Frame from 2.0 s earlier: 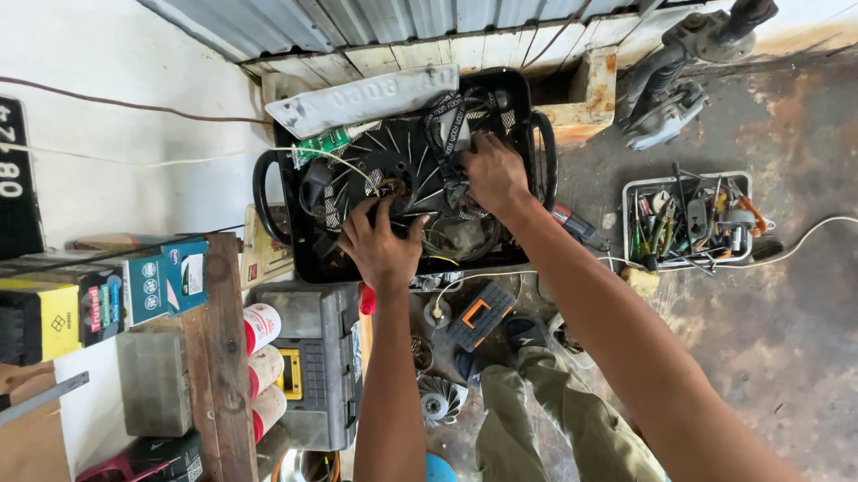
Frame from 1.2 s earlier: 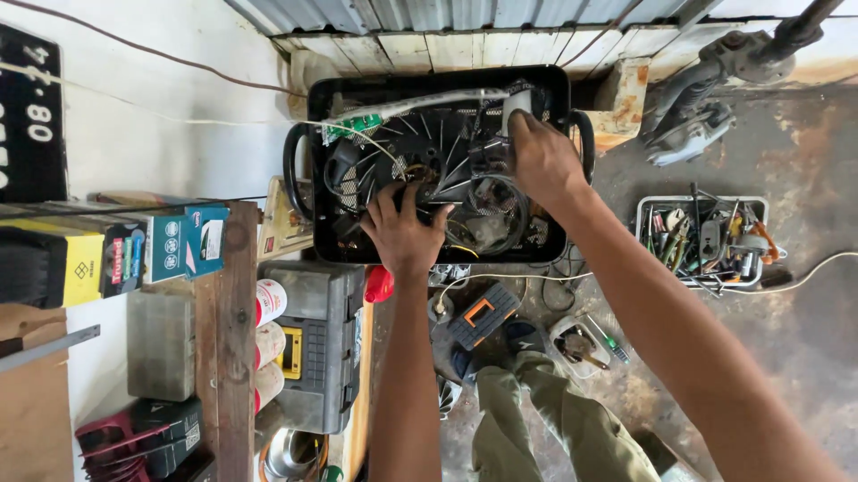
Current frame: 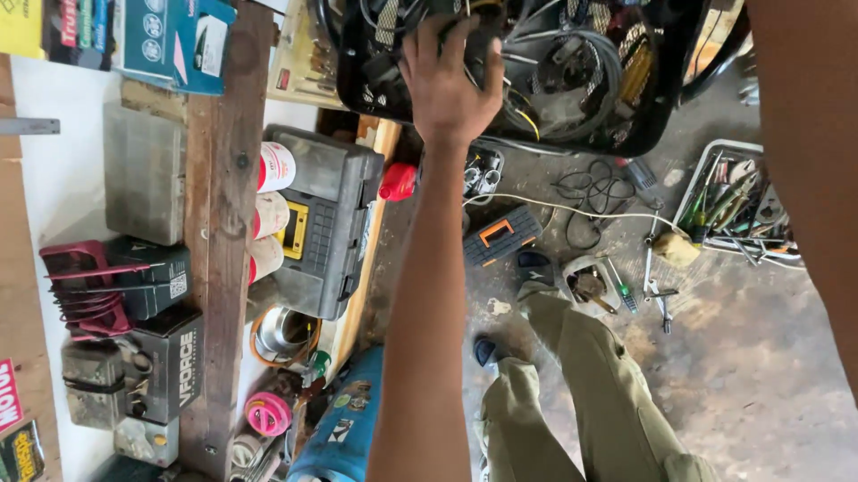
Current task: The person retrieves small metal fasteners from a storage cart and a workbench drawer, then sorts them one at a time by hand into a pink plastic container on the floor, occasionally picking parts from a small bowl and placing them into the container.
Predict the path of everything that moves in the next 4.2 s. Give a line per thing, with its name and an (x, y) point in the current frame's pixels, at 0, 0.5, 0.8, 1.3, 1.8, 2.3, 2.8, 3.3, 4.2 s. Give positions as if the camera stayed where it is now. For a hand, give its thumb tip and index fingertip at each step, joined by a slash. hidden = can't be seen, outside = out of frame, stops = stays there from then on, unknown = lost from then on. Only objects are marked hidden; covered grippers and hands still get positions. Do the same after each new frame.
white jar with red lid: (264, 258) (264, 258) (264, 258) (264, 258) hidden hidden hidden hidden (305, 267)
small dark metal part: hidden hidden hidden (386, 350) (380, 309) (383, 294) (381, 284) hidden hidden
left hand: (492, 48)/(476, 25) (449, 235)/(439, 228) (472, 350)/(473, 341) (373, 375)/(373, 363) (285, 275)/(264, 282) (279, 255)/(252, 259) (300, 253)/(270, 252) (312, 261)/(276, 255) (307, 271)/(270, 274)

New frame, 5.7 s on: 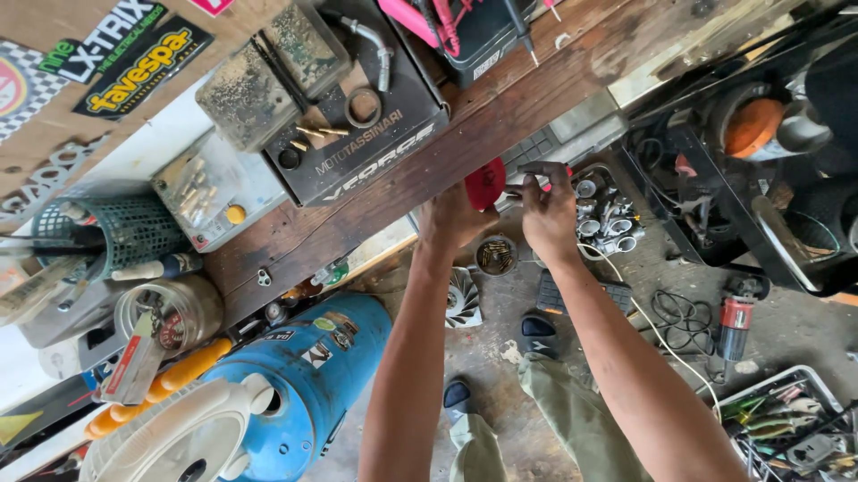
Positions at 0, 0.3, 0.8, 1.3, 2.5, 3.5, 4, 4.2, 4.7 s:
white jar with red lid: (484, 183) (472, 180) (484, 185) (504, 178) hidden hidden hidden hidden (442, 131)
left hand: (498, 210)/(468, 174) (492, 174)/(453, 146) (507, 200)/(463, 164) (525, 174)/(494, 150) (459, 240)/(445, 228) (460, 409)/(517, 386) (417, 442)/(433, 438) (401, 449)/(419, 437) (356, 378)/(369, 363)
right hand: (526, 179)/(522, 171) (515, 181)/(511, 173) (469, 218)/(494, 162) (476, 196)/(503, 155) (467, 180)/(485, 147) (506, 435)/(488, 402) (433, 462)/(432, 439) (416, 423)/(415, 409) (269, 312)/(257, 269)

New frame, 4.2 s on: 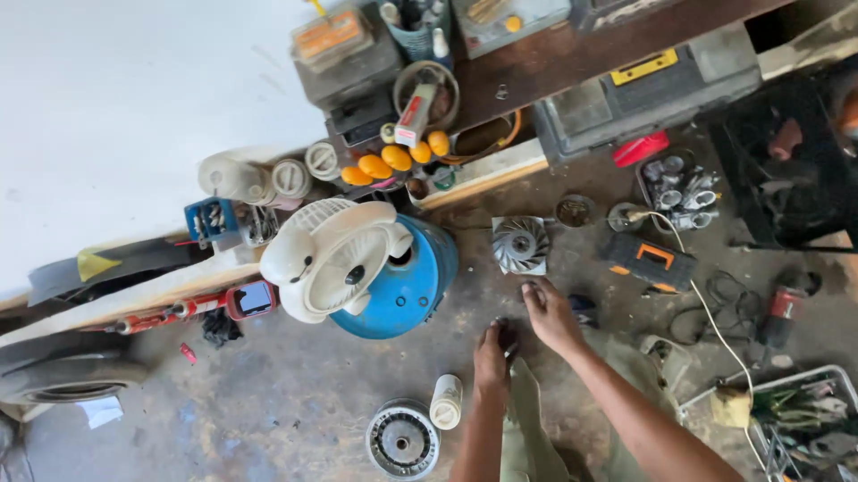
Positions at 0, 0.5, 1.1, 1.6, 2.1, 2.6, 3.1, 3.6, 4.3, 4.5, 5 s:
pink-lidded jar labelled MATA BOR: hidden (367, 172) (365, 176) (368, 166) (372, 163) (408, 151) (494, 196) (557, 275) (552, 307) stops
left hand: (492, 326)/(507, 322) (460, 261)/(468, 254) (459, 255)/(466, 246) (462, 251)/(468, 241) (458, 249)/(464, 239) (468, 242)/(476, 230) (462, 218)/(471, 217) (530, 271)/(539, 275) (527, 292)/(525, 287) (533, 290)/(529, 289) (537, 294)/(543, 291)
right hand: (527, 291)/(523, 284) (393, 188)/(397, 144) (366, 191)/(372, 148) (372, 185)/(375, 142) (368, 182)/(376, 135) (411, 169)/(411, 120) (494, 227)/(502, 183) (548, 301)/(564, 268) (546, 330)/(563, 297) (560, 311)/(562, 296) (557, 301)/(552, 300)

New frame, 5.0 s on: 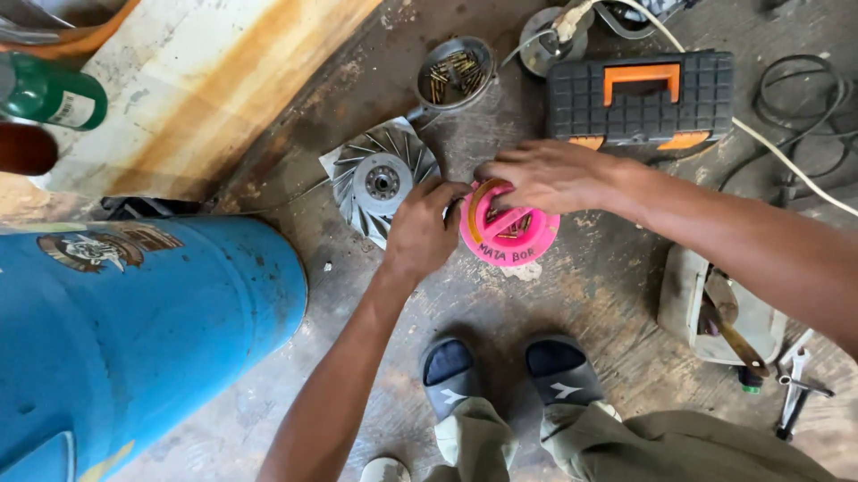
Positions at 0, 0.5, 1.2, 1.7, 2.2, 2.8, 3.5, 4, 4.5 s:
small dark metal part: (449, 212) (473, 206) (461, 207) (453, 208) (446, 217) (440, 209) (443, 218) (508, 275) (535, 291)
small brass jet: hidden hidden hidden hidden hidden hidden hidden (561, 248) (589, 271)
left hand: (462, 205)/(470, 192) (490, 211)/(489, 193) (559, 219)/(560, 204) (443, 211)/(432, 210) (437, 215)/(428, 217) (446, 215)/(434, 212) (457, 224)/(451, 216) (561, 285)/(538, 247) (578, 290)/(573, 270)
right hand: (514, 198)/(502, 201) (523, 193)/(525, 174) (573, 205)/(580, 191) (544, 178)/(535, 168) (535, 198)/(530, 193) (523, 223)/(535, 215) (517, 226)/(524, 217) (583, 253)/(585, 242) (608, 278)/(614, 263)

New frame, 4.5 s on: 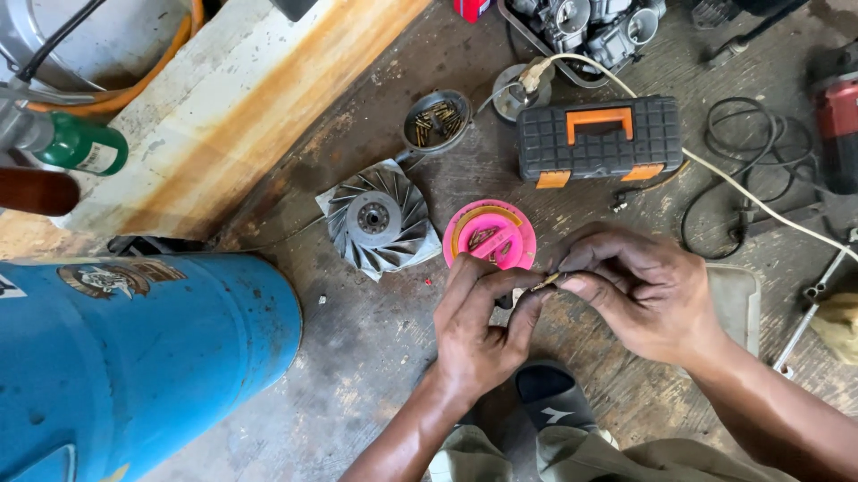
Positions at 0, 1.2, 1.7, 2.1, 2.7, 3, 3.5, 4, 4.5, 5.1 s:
left hand: (541, 297)/(533, 279) (505, 285)/(512, 272) (542, 285)/(547, 273) (478, 253)/(496, 259) (550, 282)/(551, 271) (485, 258)/(511, 250) (541, 292)/(537, 279) stops
right hand: (565, 285)/(570, 272) (557, 267)/(563, 264) (558, 269)/(569, 273) (573, 256)/(568, 277) (571, 264)/(566, 281) (577, 258)/(576, 289) (606, 245)/(574, 264) (598, 258)/(561, 232) (560, 291)/(560, 272) (570, 280)/(565, 261)

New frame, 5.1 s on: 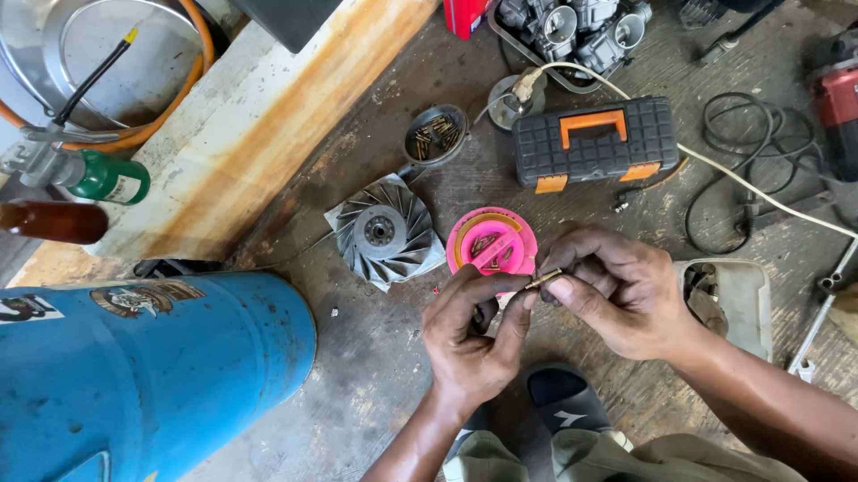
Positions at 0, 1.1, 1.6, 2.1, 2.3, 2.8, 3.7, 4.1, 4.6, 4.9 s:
small dark metal part: (484, 316) (490, 274) (492, 285) (489, 278) (487, 270) (402, 264) (413, 269) (417, 271) hidden hidden
small brass jet: (544, 278) (554, 246) (534, 268) hidden hidden hidden hidden hidden hidden hidden
left hand: (531, 301)/(521, 284) (489, 276)/(479, 247) (503, 290)/(478, 273) (501, 276)/(498, 264) (501, 272)/(482, 250) (414, 257)/(411, 247) (424, 263)/(422, 253) (438, 264)/(431, 245) (493, 300)/(480, 268) (493, 304)/(486, 271)
right hand: (556, 289)/(550, 270) (559, 258)/(553, 239) (546, 279)/(532, 261) (529, 274)/(512, 261) (507, 252)/(493, 250) (448, 154)/(447, 155) (479, 246)/(482, 241) (468, 246)/(473, 238) (513, 274)/(503, 279) (513, 296)/(505, 291)

